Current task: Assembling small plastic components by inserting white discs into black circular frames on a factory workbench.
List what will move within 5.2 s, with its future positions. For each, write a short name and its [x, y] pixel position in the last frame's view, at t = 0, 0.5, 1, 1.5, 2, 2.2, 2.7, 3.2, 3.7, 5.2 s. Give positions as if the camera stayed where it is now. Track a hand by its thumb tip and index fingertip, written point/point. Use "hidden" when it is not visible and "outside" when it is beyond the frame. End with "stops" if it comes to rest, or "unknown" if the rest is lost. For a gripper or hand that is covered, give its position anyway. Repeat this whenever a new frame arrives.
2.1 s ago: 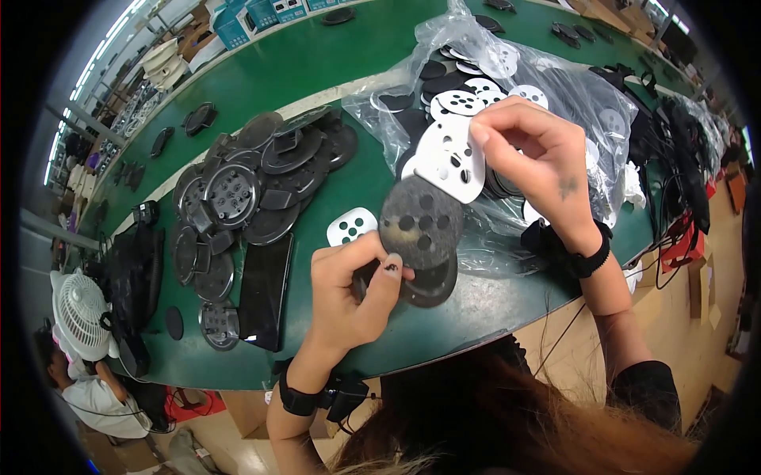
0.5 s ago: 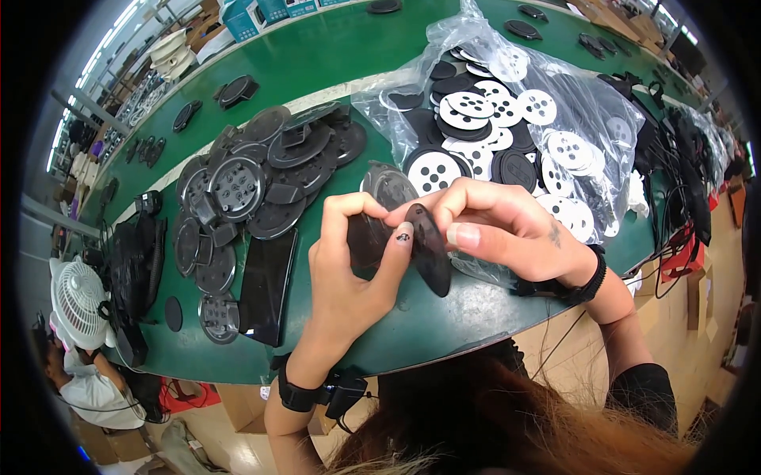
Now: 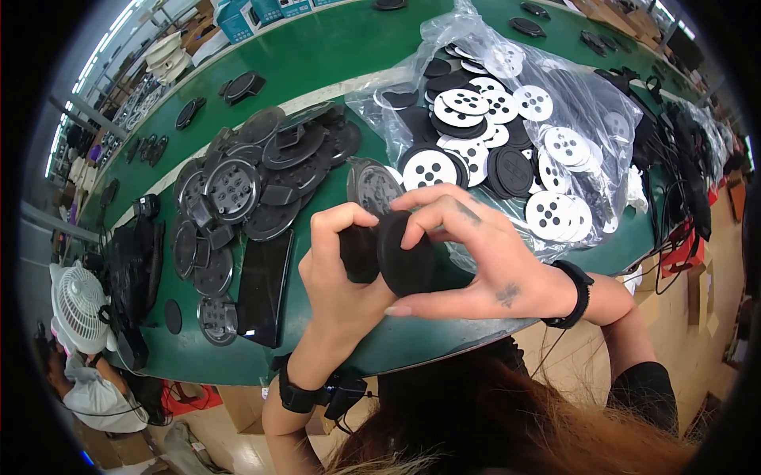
dark round plastic frame: [375, 199] [366, 200] [372, 209] [388, 219] [387, 219] [387, 217] [384, 217] [382, 214] [394, 212] [406, 220]
black adhesive pad: [404, 253] [428, 225] [443, 166] [440, 178] [433, 195] [436, 189] [436, 183] [433, 188] [430, 189] [425, 197]
left hand: [414, 247]/[366, 216] [361, 229]/[336, 195] [328, 248]/[343, 211] [360, 249]/[371, 223] [365, 241]/[365, 220] [351, 242]/[364, 221] [345, 243]/[361, 226] [343, 244]/[345, 208] [378, 242]/[356, 191] [403, 245]/[371, 190]
right hand: [409, 310]/[413, 242] [456, 220]/[449, 179] [474, 152]/[451, 129] [483, 162]/[446, 132] [464, 196]/[435, 151] [464, 200]/[433, 128] [466, 186]/[430, 130] [456, 181]/[437, 127] [457, 173]/[445, 130] [448, 185]/[451, 157]

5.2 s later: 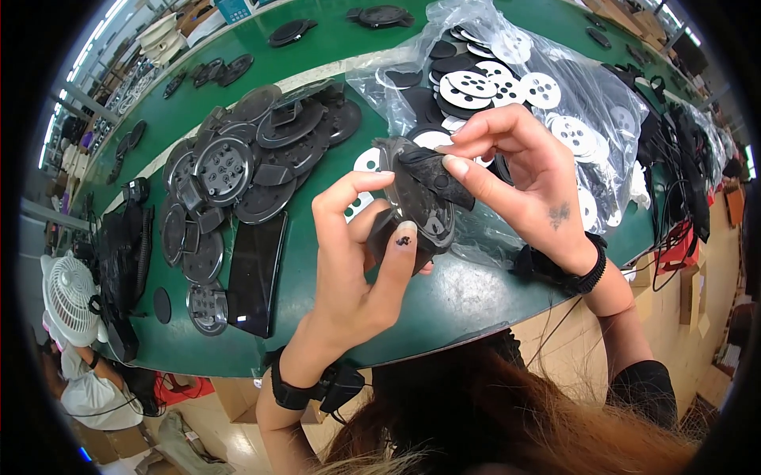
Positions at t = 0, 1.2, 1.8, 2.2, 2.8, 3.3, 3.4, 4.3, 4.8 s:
dark round plastic frame: [414, 202] [393, 173] [379, 190] [353, 41] [329, 3] [329, 3] [329, 3] [329, 3] hidden
black adhesive pad: [435, 177] [397, 171] [380, 189] [353, 40] [329, 2] [329, 2] [329, 2] [329, 2] hidden
dark round plastic frame: hidden hidden hidden hidden hidden hidden hidden [252, 44] [294, 55]
left hand: [409, 229]/[376, 168] [345, 216]/[319, 153] [355, 199]/[330, 162] [360, 197]/[355, 172] [368, 206]/[375, 196] [375, 214]/[381, 211] [376, 214]/[383, 211] [336, 181]/[339, 175] [282, 167]/[302, 143]
right hand: [458, 166]/[461, 136] [422, 278]/[372, 201] [425, 172]/[432, 179] [397, 36]/[389, 54] [309, 49]/[318, 40] [288, 23]/[305, 3] [284, 21]/[302, 1] [266, 14]/[278, 23] [297, 31]/[320, 46]

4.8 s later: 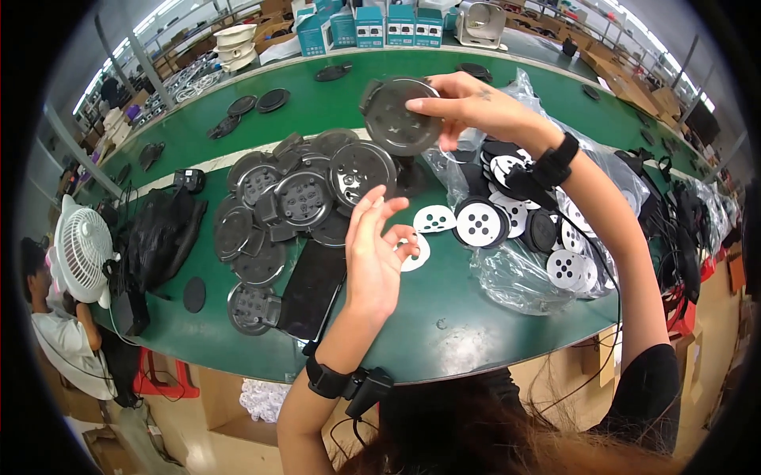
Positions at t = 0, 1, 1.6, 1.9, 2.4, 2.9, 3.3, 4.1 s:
dark round plastic frame: [402, 116] [440, 209] [448, 230] [449, 235] [471, 270] [469, 279] [467, 268] [473, 278]
white perforated disc: [478, 223] hidden [488, 178] [452, 185] hidden hidden hidden hidden
black adhesive pad: hidden hidden hidden hidden [466, 225] [472, 243] [464, 229] [472, 235]
white perforated backing disc: hidden hidden hidden hidden [466, 222] [473, 241] [466, 228] [473, 234]
left hand: [376, 201]/[385, 187] [404, 225]/[409, 195] [413, 221]/[425, 215] [413, 222]/[425, 218] [464, 255]/[472, 253] [456, 251]/[459, 234] [461, 253]/[461, 249] [468, 261]/[463, 265]
right hand: [414, 100]/[419, 114] [493, 240]/[492, 209] [495, 215]/[498, 193] [470, 215]/[467, 196] [501, 232]/[495, 216] [494, 278]/[494, 257] [483, 268]/[489, 255] [496, 272]/[500, 254]

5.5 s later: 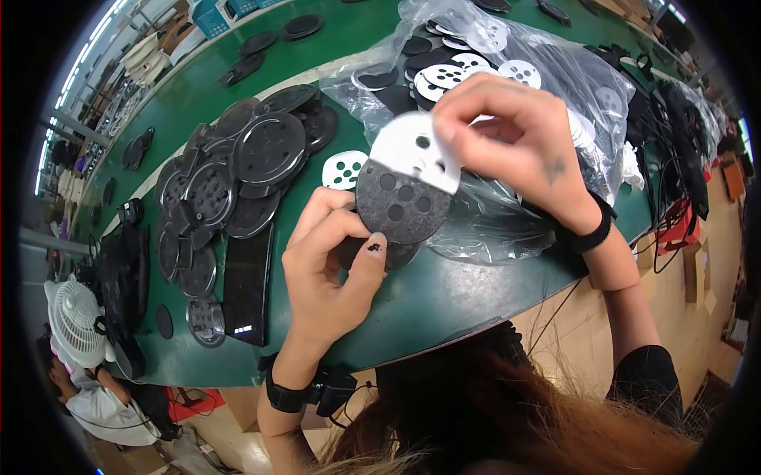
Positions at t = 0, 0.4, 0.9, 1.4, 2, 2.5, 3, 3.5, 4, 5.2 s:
dark round plastic frame: [390, 252] [415, 243] [398, 263] [398, 256] [376, 200] [391, 195] [395, 191] [395, 186] [395, 172] [322, 5]
black adhesive pad: [403, 199] [442, 243] [424, 219] [437, 243] [437, 180] [428, 176] [420, 172] [415, 167] [399, 173] [321, 4]
white perforated backing disc: [419, 150] [387, 147] hidden hidden hidden hidden hidden hidden hidden [385, 214]
left hand: [379, 242]/[371, 242] [397, 281]/[388, 272] [370, 246]/[375, 239] [391, 242]/[394, 222] [299, 219]/[312, 175] [353, 233]/[317, 186] [365, 232]/[324, 183] [368, 228]/[327, 164] [329, 216]/[325, 152] [377, 208]/[382, 192]
right hand: [452, 133]/[444, 125] [424, 139]/[408, 112] [463, 200]/[425, 191] [489, 309]/[385, 218] [437, 161]/[412, 150] [428, 158]/[423, 157] [428, 160]/[426, 158] [410, 191]/[419, 147] [418, 151]/[404, 138] [302, 99]/[323, 87]

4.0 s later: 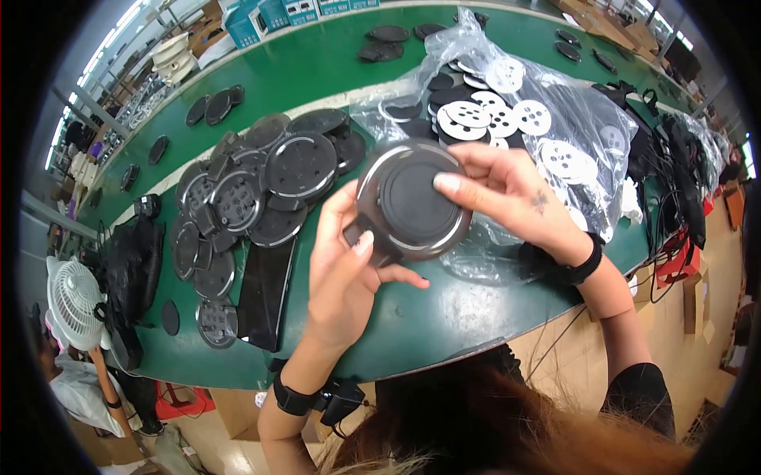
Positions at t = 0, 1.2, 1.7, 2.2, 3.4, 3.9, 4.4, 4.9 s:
dark round plastic frame: [414, 199] [357, 34] [357, 34] [357, 34] [357, 34] [357, 34] [357, 34] hidden
dark round plastic frame: [300, 164] [300, 164] [300, 164] [300, 164] [300, 164] [307, 176] [314, 148] [343, 161]
black adhesive pad: [417, 201] [356, 33] [356, 33] [356, 33] [356, 33] [356, 33] [356, 33] hidden
dark round frame with pad: hidden [229, 92] [258, 91] [269, 44] [268, 66] stops
dark round plastic frame: hidden hidden hidden [276, 78] [223, 163] [225, 186] [263, 183] [263, 183]
left hand: [363, 233]/[359, 175] [402, 230]/[406, 217] [402, 244]/[408, 232] [386, 230]/[386, 231] [313, 183]/[317, 164] [301, 180]/[313, 170] [303, 180]/[332, 167] [324, 195]/[329, 173]
right hand: [444, 183]/[430, 170] [337, 124]/[353, 114] [279, 104]/[277, 68] [272, 53]/[281, 44] [258, 151]/[246, 134] [259, 172]/[255, 160] [372, 215]/[370, 178] [430, 186]/[436, 161]

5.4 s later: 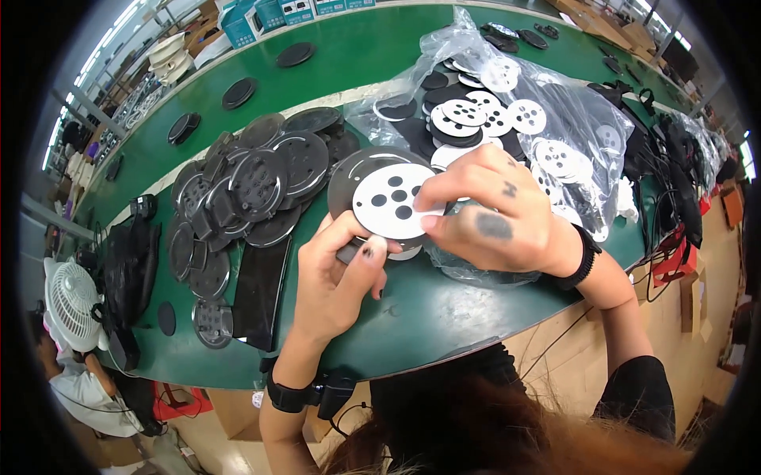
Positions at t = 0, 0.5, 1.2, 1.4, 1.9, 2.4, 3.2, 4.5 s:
dark round plastic frame: [373, 190] [363, 186] [360, 186] [359, 185] [359, 185] [362, 183] [323, 170] [346, 185]
black adhesive pad: [396, 203] [390, 207] [385, 200] [384, 201] [384, 206] [388, 199] [356, 200] [418, 196]
white perforated backing disc: [397, 201] [392, 205] [385, 198] [385, 199] [385, 204] [388, 196] [415, 205] hidden
left hand: [377, 239]/[387, 244] [364, 236]/[378, 242] [386, 236]/[378, 237] [385, 235]/[379, 237] [382, 237]/[377, 238] [390, 235]/[383, 241] [323, 237]/[327, 243] [367, 225]/[336, 199]
right hand: [439, 222]/[453, 225] [423, 243]/[421, 219] [418, 248]/[424, 233] [415, 247]/[423, 233] [422, 246]/[425, 228] [426, 239]/[426, 225] [427, 184]/[427, 178] [438, 183]/[403, 152]

